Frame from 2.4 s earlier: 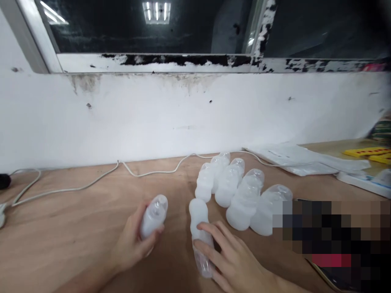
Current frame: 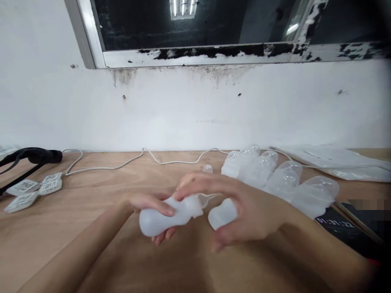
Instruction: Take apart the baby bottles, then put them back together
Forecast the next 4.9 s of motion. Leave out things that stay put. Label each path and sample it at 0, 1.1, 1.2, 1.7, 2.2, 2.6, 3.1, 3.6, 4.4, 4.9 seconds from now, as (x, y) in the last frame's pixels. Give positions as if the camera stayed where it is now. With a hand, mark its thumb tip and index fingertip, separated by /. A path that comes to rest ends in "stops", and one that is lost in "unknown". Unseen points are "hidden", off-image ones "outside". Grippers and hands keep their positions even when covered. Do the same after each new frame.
frosted baby bottle body: (222, 215) (222, 215) (222, 215) (222, 215) (222, 215) (222, 215) (222, 215) (222, 215) (182, 255) (149, 219)
clear dome bottle cap: hidden hidden hidden hidden hidden hidden hidden hidden (227, 255) (200, 172)
translucent screw ring: (195, 205) (193, 185) (191, 188) (183, 190) (172, 186) (170, 178) stops
translucent screw ring: hidden hidden hidden hidden hidden hidden hidden hidden (208, 253) (167, 209)
clear silicone nipple: (206, 199) (195, 182) (193, 187) (186, 189) (186, 170) (178, 176) stops
clear silicone nipple: hidden hidden hidden hidden hidden hidden hidden hidden (221, 254) (178, 205)
right hand: (194, 227)/(173, 196) (192, 190)/(193, 181) (190, 193)/(190, 184) (187, 188)/(187, 188) (187, 171)/(186, 172) (179, 178)/(176, 174) unknown

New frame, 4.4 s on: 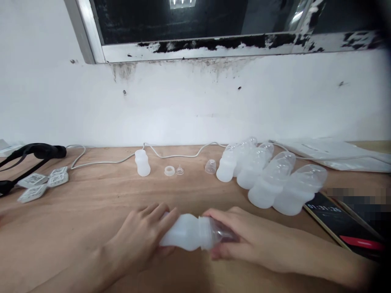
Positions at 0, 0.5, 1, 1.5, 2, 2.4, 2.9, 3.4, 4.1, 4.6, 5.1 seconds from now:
frosted baby bottle body: (182, 233) (153, 204) (157, 208) (162, 213) (162, 197) (155, 173) (154, 164) (151, 161) stops
clear dome bottle cap: (222, 233) (200, 164) (201, 164) stops
translucent screw ring: (206, 233) (169, 197) (176, 198) (183, 200) (200, 188) (191, 182) (188, 172) (184, 191) (162, 182) (163, 177) (164, 173)
clear silicone nipple: (218, 234) (178, 193) (185, 194) (193, 195) (207, 188) (193, 180) (189, 171) (186, 189) (191, 172) hidden hidden
left hand: (163, 238)/(170, 213) (150, 214)/(152, 200) unknown
right hand: (219, 243)/(210, 222) (200, 171)/(195, 160) (184, 161)/(181, 169) (206, 226)/(187, 199) (206, 197)/(195, 183) (188, 184)/(191, 179) (186, 170)/(191, 170) (186, 184)/(186, 184) (192, 170)/(194, 169) (173, 172)/(169, 166) (178, 172)/(172, 163)

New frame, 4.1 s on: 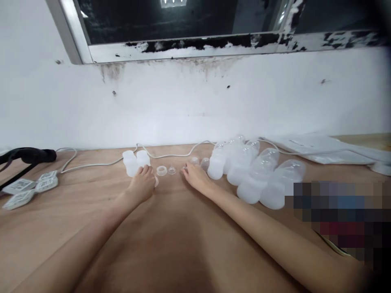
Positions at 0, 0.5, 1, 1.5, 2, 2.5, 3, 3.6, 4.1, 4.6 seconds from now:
translucent screw ring: (154, 181) (155, 177) (156, 173) (157, 171) (158, 170) (156, 170) stops
clear silicone nipple: (183, 171) hidden hidden hidden hidden hidden (183, 170) (182, 170) (184, 169) (181, 162)
left hand: (155, 185)/(153, 181) (152, 180)/(151, 180) (154, 177)/(154, 173) (158, 176)/(158, 170) (161, 177)/(165, 168) (139, 163)/(135, 149) (140, 158)/(138, 150) (135, 161)/(130, 146) (136, 161)/(132, 149) (136, 161)/(132, 149)
right hand: (183, 169)/(186, 168) (164, 172)/(161, 165) (170, 172)/(164, 163) (180, 169)/(174, 162) (179, 167)/(175, 169) (178, 167)/(175, 168) (157, 176)/(153, 169) (181, 171)/(176, 162) (186, 168)/(181, 168) (182, 165)/(181, 164)

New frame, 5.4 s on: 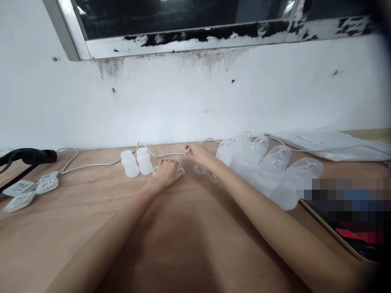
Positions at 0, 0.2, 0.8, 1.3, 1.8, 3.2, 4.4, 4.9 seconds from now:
frosted baby bottle body: (224, 155) (224, 155) (224, 155) (224, 155) (224, 155) (224, 155) (131, 227) (162, 210)
clear dome bottle cap: (227, 146) (227, 146) (227, 146) (227, 146) (227, 146) (227, 146) (221, 192) (217, 176)
translucent screw ring: hidden hidden hidden hidden hidden hidden (153, 201) (171, 204)
clear silicone nipple: (187, 152) (186, 165) (189, 169) stops
clear silicone nipple: hidden hidden hidden hidden hidden hidden (160, 193) (180, 197)
left hand: (183, 172)/(179, 167) (182, 171)/(179, 170) (172, 180)/(175, 167) (168, 173)/(174, 165) (160, 171)/(170, 166) (129, 162)/(130, 148) (154, 211)/(155, 200) (174, 215)/(172, 191)
right hand: (187, 155)/(185, 153) (187, 163)/(186, 162) (201, 166)/(195, 158) (201, 167)/(194, 162) (178, 172)/(170, 168) (146, 163)/(144, 143) (221, 194)/(219, 176) (193, 184)/(191, 178)

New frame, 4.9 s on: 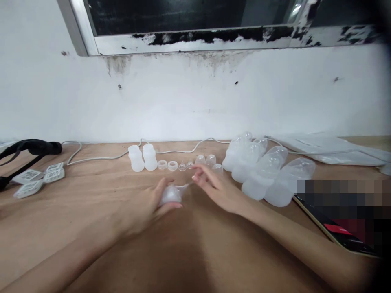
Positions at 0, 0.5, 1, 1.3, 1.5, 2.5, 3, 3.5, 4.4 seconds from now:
frosted baby bottle body: (165, 199) (161, 214) (174, 206) (139, 178) (144, 171) (148, 167) stops
frosted baby bottle body: (257, 184) (257, 184) (257, 184) (257, 184) (257, 184) (257, 184) (257, 184) (222, 191) (158, 204)
clear dome bottle cap: (277, 158) (277, 158) (277, 158) (277, 158) (277, 158) (277, 158) (277, 158) (246, 165) (189, 178)
translucent screw ring: (173, 195) (181, 203) (185, 202) (193, 192) (187, 187) (177, 180) (173, 174) (173, 173) hidden
clear silicone nipple: (182, 188) (187, 194) (193, 202) (196, 191) (189, 186) (189, 171) (186, 173) stops
left hand: (176, 204)/(174, 184) (178, 227)/(187, 187) (173, 224)/(179, 182) (152, 172)/(144, 163) (152, 167)/(141, 156) (178, 184)/(177, 177) (171, 179)/(172, 169) (175, 177)/(174, 164) (197, 197)/(197, 187)
right hand: (194, 177)/(193, 173) (189, 220)/(178, 212) (189, 203)/(183, 197) (194, 193)/(190, 186) (186, 186)/(187, 183) (187, 167)/(190, 172) (186, 175)/(186, 164) unknown

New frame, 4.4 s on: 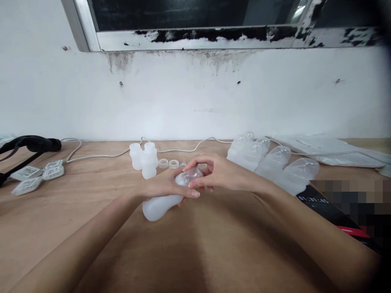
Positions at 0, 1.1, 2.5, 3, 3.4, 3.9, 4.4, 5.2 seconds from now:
frosted baby bottle body: (161, 203) (163, 195) (181, 187) (126, 171) (135, 167) (138, 165) stops
clear dome bottle cap: (192, 177) (205, 166) hidden (206, 170) (206, 170) (206, 170) (206, 170) hidden
translucent screw ring: (183, 182) (177, 176) (191, 181) (191, 190) (190, 192) (184, 194) (176, 184) (166, 170)
clear silicone nipple: hidden (182, 169) (196, 177) (192, 188) (192, 188) (186, 191) (194, 158) (194, 171)
left hand: (201, 196)/(200, 186) (192, 191)/(185, 171) (190, 202)/(181, 179) (132, 171)/(125, 163) (140, 169)/(130, 160) (190, 203)/(188, 182) (165, 172)/(168, 167) (165, 174)/(168, 174)
right hand: (190, 186)/(185, 175) (197, 168)/(195, 158) (193, 180)/(190, 181) (191, 194)/(185, 188) (186, 189)/(190, 185) (186, 190)/(187, 188) (199, 161)/(194, 158) (195, 171)/(194, 170)

